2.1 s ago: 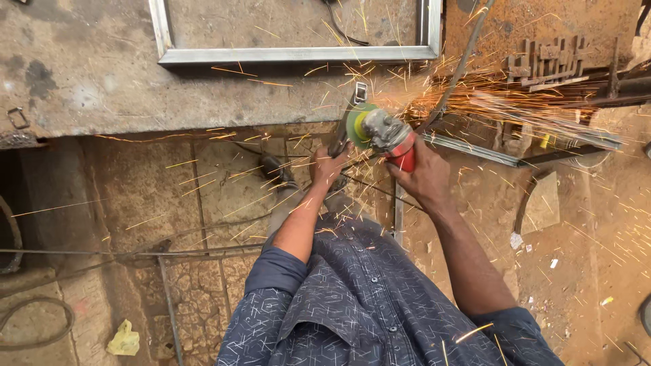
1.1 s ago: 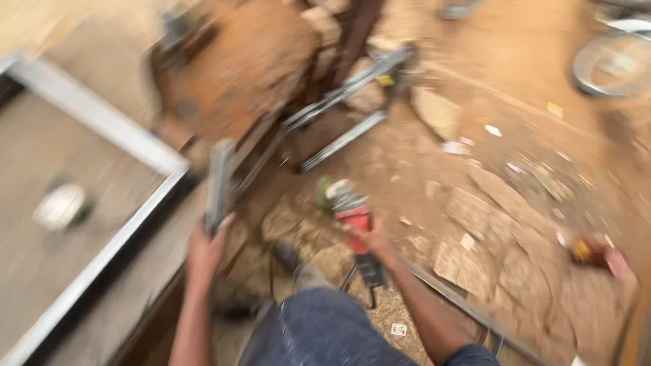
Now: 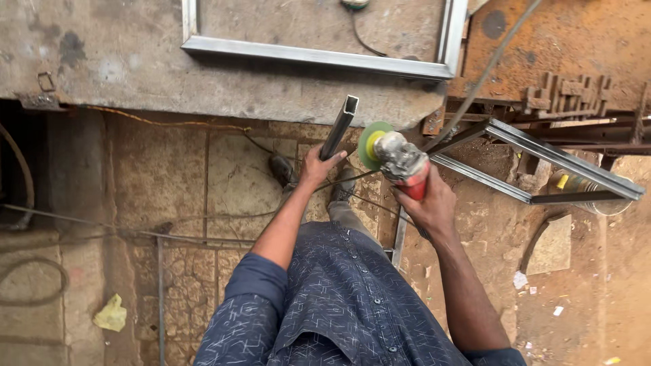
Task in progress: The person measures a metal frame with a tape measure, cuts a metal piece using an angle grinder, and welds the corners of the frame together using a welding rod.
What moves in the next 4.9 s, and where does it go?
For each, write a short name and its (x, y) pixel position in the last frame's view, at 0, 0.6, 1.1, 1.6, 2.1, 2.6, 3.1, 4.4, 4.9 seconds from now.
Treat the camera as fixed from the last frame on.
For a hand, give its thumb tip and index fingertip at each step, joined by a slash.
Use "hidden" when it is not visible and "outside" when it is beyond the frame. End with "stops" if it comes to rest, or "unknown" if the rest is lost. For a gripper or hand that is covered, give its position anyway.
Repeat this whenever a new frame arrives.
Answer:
red angle grinder with green disc: (408, 175) (383, 160) (391, 146) (392, 141) (397, 136) (395, 140) (445, 158) (450, 209) (417, 198)
short mitred steel tube: (334, 138) (332, 147) (333, 149) (331, 150) (331, 151) (332, 151) (315, 134) hidden hidden
left hand: (345, 154)/(333, 152) (340, 156)/(332, 154) (341, 159)/(330, 161) (341, 159)/(333, 158) (341, 159)/(331, 162) (344, 159)/(332, 162) (328, 137)/(315, 145) (344, 240)/(398, 242) (341, 219)/(364, 223)
right hand: (394, 191)/(419, 162) (374, 177)/(399, 153) (382, 167)/(404, 136) (386, 158)/(404, 125) (391, 156)/(409, 124) (392, 159)/(407, 122) (435, 155)/(446, 138) (464, 202)/(437, 163) (426, 194)/(405, 170)

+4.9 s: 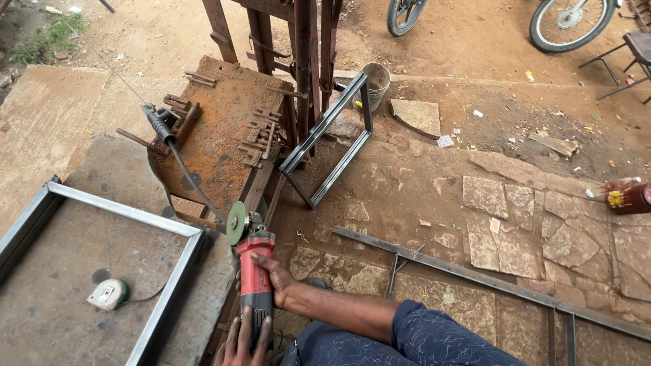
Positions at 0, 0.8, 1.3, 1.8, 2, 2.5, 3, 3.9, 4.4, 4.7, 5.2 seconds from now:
red angle grinder with green disc: (254, 266) outside outside outside outside stops
left hand: (260, 337)/(267, 317) outside outside outside outside outside outside outside outside outside outside
right hand: (256, 257)/(244, 266) (305, 317)/(281, 318) (241, 241)/(232, 243) (167, 258)/(167, 254) (155, 266)/(156, 260) (154, 349)/(132, 335) (159, 364)/(132, 346) (164, 360)/(139, 341) (166, 358)/(140, 340) (164, 357)/(139, 341) outside/(130, 349)

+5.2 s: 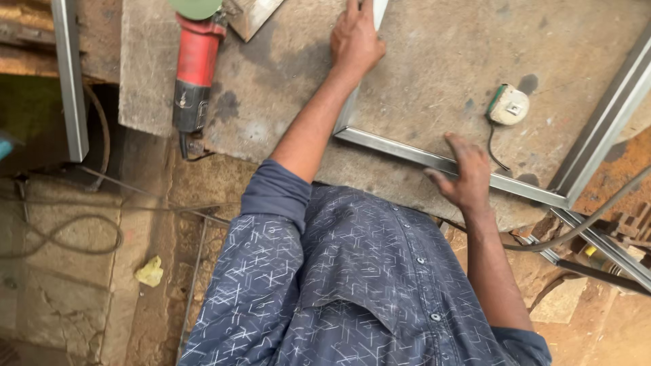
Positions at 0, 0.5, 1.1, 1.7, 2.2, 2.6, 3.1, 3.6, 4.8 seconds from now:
short mitred steel tube: (374, 22) (387, 13) (379, 18) (380, 15) (383, 10) stops
white and green tape measure: (508, 106) (508, 106) (511, 107) (504, 121) (449, 100) (375, 116) (325, 138) (320, 222) (336, 222)
left hand: (376, 40)/outside (381, 42)/outside (379, 43)/outside (378, 42)/outside (395, 38)/outside (392, 147)/(386, 64) (348, 142)/(324, 99) (329, 217)/(320, 214) (347, 220)/(330, 212)
right hand: (425, 166)/(451, 131) (404, 163)/(409, 133) (473, 121)/(521, 92) (487, 124)/(528, 98) (474, 78)/(459, 63) (389, 92)/(394, 55) (398, 60)/(398, 31) outside outside

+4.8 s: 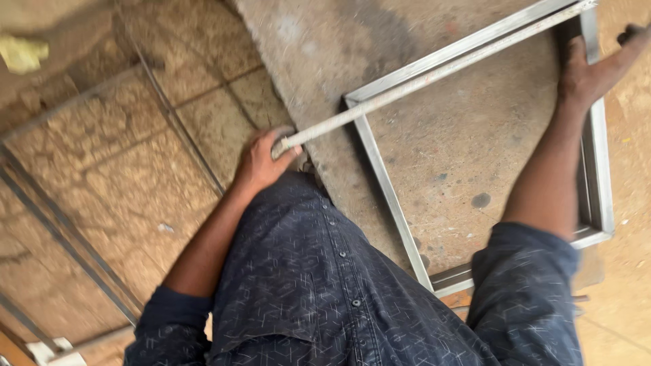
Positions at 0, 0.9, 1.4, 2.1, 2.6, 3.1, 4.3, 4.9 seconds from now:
short mitred steel tube: (453, 53) (453, 53) outside outside outside (465, 1) outside outside
white and green tape measure: (279, 148) (544, 244) (604, 281) (633, 267) (626, 266) (500, 304) (469, 289) (486, 261)
left hand: (298, 150)/(286, 133) (551, 94)/(536, 103) (469, 10)/outside outside outside (423, 19)/(424, 8) outside (397, 1)/outside
right hand: (581, 42)/outside (523, 242)/(536, 221) (583, 282)/(591, 263) (621, 266)/(621, 247) (609, 266)/(616, 247) (494, 289)/(494, 274) (465, 293)/(458, 275) (477, 269)/(493, 241)

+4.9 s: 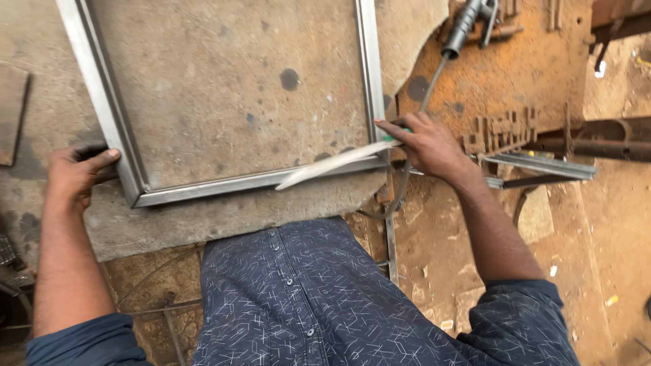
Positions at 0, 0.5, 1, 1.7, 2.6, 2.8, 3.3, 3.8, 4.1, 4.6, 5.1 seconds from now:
short mitred steel tube: (97, 86) (122, 112) (124, 117) (112, 125) (96, 85) (89, 86) (98, 74) (111, 90) (90, 85) (71, 105) (74, 99)
white and green tape measure: (397, 137) (313, 146) (313, 146) (268, 178) (428, 138) (425, 134) (432, 139) (418, 16) outside outside outside
left hand: (116, 155)/(108, 145) (157, 152)/(119, 142) (155, 157)/(125, 149) (261, 191)/(255, 167) (124, 188)/(118, 185) (123, 189)/(116, 190) (102, 186)/(102, 194) (128, 122)/(98, 116) (104, 81)/(73, 82) (81, 89)/(58, 91) (85, 88)/(63, 88)
right hand: (402, 149)/(378, 123) (325, 152)/(298, 126) (323, 151)/(305, 119) (273, 185)/(264, 161) (419, 149)/(409, 137) (425, 143)/(407, 135) (428, 149)/(413, 140) (426, 39)/(415, 29) outside outside outside

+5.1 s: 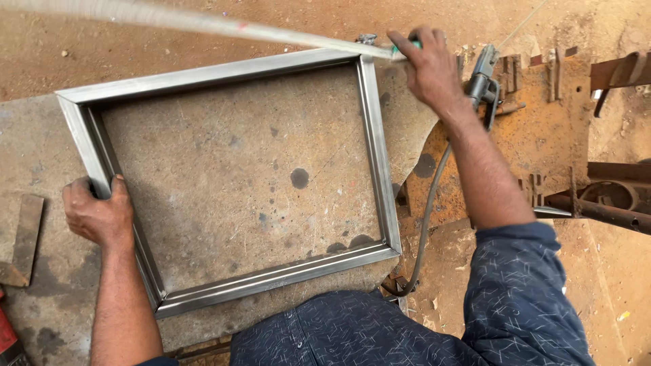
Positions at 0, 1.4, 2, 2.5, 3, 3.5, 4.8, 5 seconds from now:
short mitred steel tube: (106, 193) (145, 169) (147, 165) (153, 161) (153, 169) stops
white and green tape measure: (411, 47) (384, 171) stops
welding electrode holder with rod: (481, 83) (505, 160) (492, 218) (472, 309) (237, 251) (236, 246) (225, 244) (228, 240)
left hand: (119, 187)/(100, 191) (141, 179)/(114, 176) (141, 176)/(115, 175) (148, 174)/(113, 166) (150, 183)/(123, 177) stops
right hand: (394, 67)/(391, 38) (495, 126)/(520, 118) (478, 187)/(501, 161) (403, 204)/(417, 153) (272, 272)/(268, 196) (267, 270)/(265, 188) (259, 268)/(255, 188) (258, 266)/(255, 186)

